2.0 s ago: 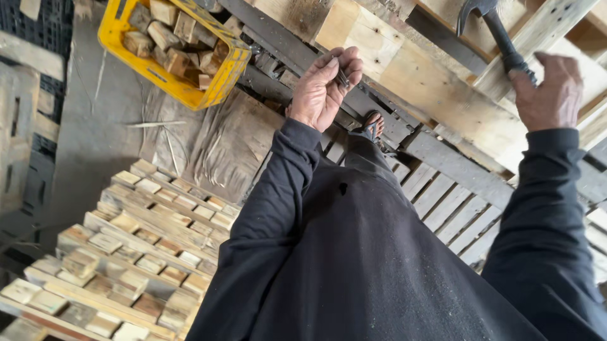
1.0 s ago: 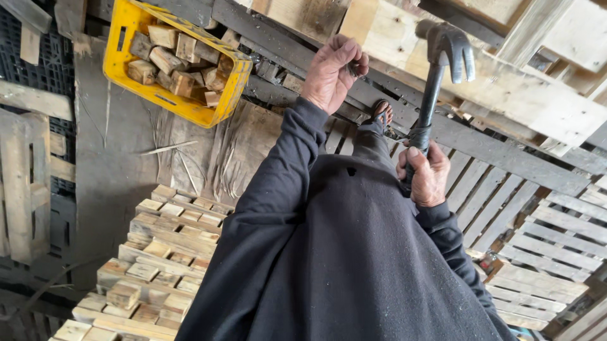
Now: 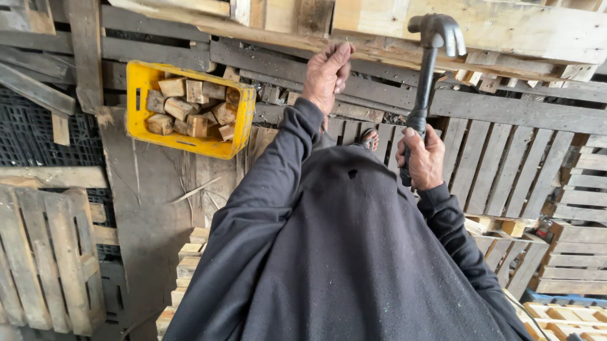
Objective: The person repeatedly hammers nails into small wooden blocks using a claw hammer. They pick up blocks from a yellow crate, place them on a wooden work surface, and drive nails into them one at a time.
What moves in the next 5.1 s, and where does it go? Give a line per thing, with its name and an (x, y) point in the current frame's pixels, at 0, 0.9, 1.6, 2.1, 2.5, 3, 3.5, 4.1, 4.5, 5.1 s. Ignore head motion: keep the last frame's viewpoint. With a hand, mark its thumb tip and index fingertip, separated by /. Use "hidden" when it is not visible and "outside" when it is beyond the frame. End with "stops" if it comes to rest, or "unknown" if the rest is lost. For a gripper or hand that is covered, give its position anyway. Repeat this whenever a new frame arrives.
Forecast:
claw hammer: (425, 83) (417, 68) (413, 69) (415, 72) (606, 107) outside outside (415, 59) (436, 39) (433, 49)
left hand: (345, 47)/(352, 54) (378, 23)/(379, 15) unknown
right hand: (409, 130)/(409, 132) (411, 111)/(407, 121) (407, 111)/(406, 122) (408, 105)/(407, 117) (513, 102)/(495, 81) (603, 125)/(592, 84) outside (412, 90)/(410, 107) (431, 82)/(425, 94) (443, 78)/(440, 91)

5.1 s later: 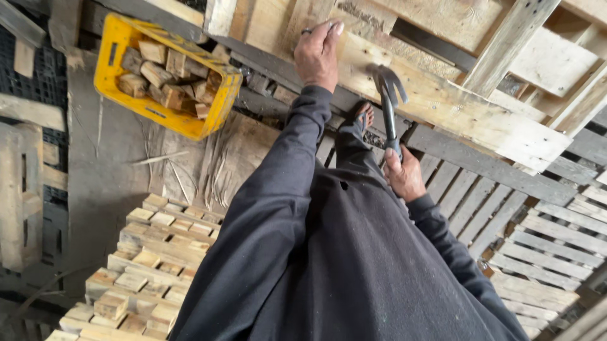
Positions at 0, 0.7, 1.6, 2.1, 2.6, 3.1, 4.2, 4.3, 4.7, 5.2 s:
claw hammer: (389, 118) (420, 53) (421, 27) (391, 67) (380, 101) (388, 105) (388, 110) (389, 106) (372, 96) (386, 99)
left hand: (338, 25)/(336, 21) (341, 24)/(338, 11) (298, 20)/(292, 17) (302, 11)/(303, 18) (331, 15)/(328, 34) (338, 17)/(336, 23) (337, 33)/(337, 33) (342, 36)/(340, 35) (344, 44)/(344, 41) (294, 29)/(293, 26)
right hand: (389, 151)/(387, 158) (420, 114)/(420, 113) (448, 90)/(444, 96) (404, 107)/(401, 115) (392, 138)/(395, 142) (388, 139)/(389, 148) (384, 149)/(386, 157) (388, 151)/(389, 160) (378, 146)/(381, 151) (390, 142)/(391, 150)

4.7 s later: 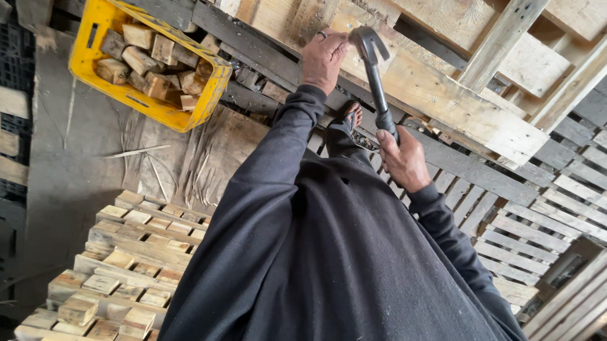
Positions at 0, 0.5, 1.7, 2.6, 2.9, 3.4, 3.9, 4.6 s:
claw hammer: (376, 85) (389, 89) (388, 90) outside outside hidden hidden hidden
wooden pallet: (484, 74) (484, 74) (484, 74) (484, 74) outside outside (272, 33) (108, 277)
left hand: (349, 37)/(349, 33) (301, 19)/(299, 17) (303, 24)/(302, 23) outside (407, 39)/(392, 46) outside (251, 117)/(241, 110) (201, 291)/(169, 308)
right hand: (381, 133)/(381, 140) (391, 129)/(391, 139) (379, 136)/(377, 146) outside outside (405, 18)/(394, 7) (304, 61)/(295, 58) (177, 293)/(165, 275)

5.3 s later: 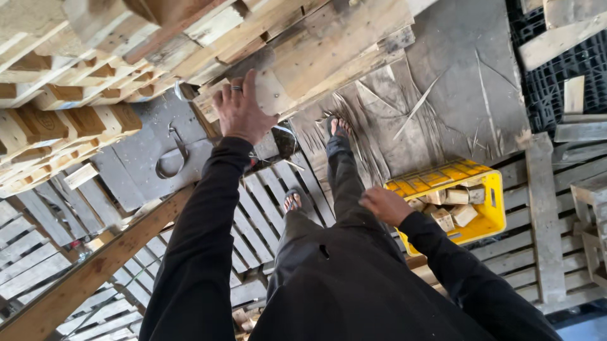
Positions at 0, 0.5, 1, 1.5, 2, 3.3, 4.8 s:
wooden pallet: (318, 59) (323, 46) (322, 50) (332, 31) (300, 42) hidden hidden
left hand: (275, 117)/(251, 68) (265, 97)/(242, 47) (271, 99)/(241, 58) (272, 94)/(245, 51) (318, 151)/(307, 128) (349, 244)/(359, 231) (398, 195)/(382, 192)
right hand: (361, 203)/(367, 198) (414, 91)/(410, 95) outside outside (368, 137)/(368, 138) (353, 280)/(351, 273) (388, 215)/(392, 226)

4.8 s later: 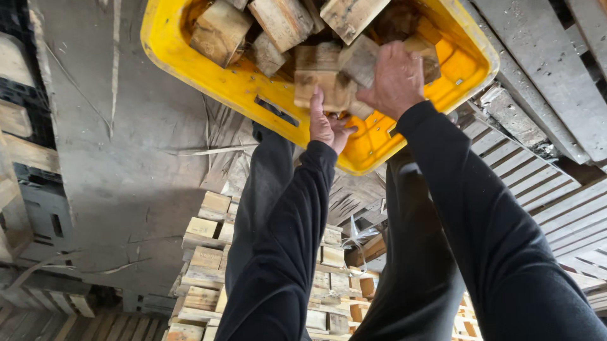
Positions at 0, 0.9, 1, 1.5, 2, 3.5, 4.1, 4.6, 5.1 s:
tan wooden block: (320, 85) (565, 307) outside hidden hidden hidden hidden hidden hidden
gray-brown wooden block: (365, 62) outside outside hidden hidden hidden hidden hidden hidden
weathered wooden block: hidden hidden hidden hidden hidden (371, 18) outside hidden hidden
left hand: (314, 94)/(329, 91) outside/(574, 292) outside unknown
right hand: (363, 89)/(385, 53) outside outside unknown

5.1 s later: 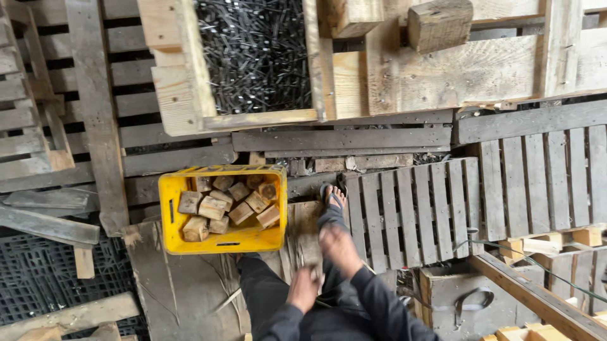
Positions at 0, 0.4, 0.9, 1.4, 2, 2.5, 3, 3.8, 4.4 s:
chunky light wooden block: (195, 228) (195, 228) (195, 228) (195, 228) (195, 228) (195, 228) (195, 227) (232, 197) (192, 243)
cream wooden block: (214, 206) (214, 206) (214, 206) (214, 206) (214, 206) (214, 206) (215, 212) (269, 230) (220, 251)
left hand: (322, 268)/(316, 259) (273, 278)/(267, 268) (260, 285)/(259, 277) (268, 240)/(264, 228) (289, 143)/(284, 118) (278, 211)/(264, 199) (211, 239)/(187, 229) (227, 206)/(217, 202) (192, 257)/(206, 246)
right hand: (321, 234)/(320, 229) (281, 273)/(282, 266) (256, 283)/(260, 278) (285, 231)/(287, 229) (318, 239)/(317, 236) (293, 237)/(295, 235) (210, 224)/(209, 204) (261, 226)/(270, 220) (213, 265)/(227, 233)

